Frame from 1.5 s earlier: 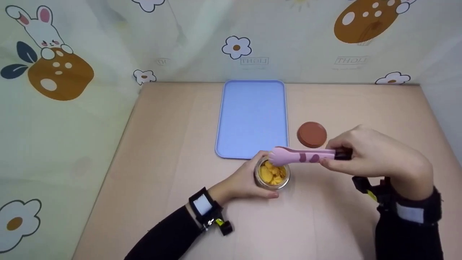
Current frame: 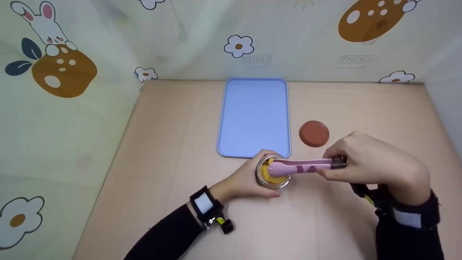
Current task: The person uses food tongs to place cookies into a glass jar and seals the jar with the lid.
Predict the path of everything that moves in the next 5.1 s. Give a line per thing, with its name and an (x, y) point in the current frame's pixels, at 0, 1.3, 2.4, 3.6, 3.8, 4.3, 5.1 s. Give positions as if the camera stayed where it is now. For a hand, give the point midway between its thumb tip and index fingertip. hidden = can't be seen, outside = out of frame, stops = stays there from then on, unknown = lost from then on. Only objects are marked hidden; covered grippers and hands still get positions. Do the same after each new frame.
pink food tongs: (307, 166) (305, 133) (279, 129) stops
round brown jar lid: (314, 134) (314, 134) (314, 134) (314, 134) (314, 133) (317, 132) (300, 145)
right hand: (323, 176) (314, 147) (279, 134) (310, 136) (307, 139) (308, 135) (289, 152)

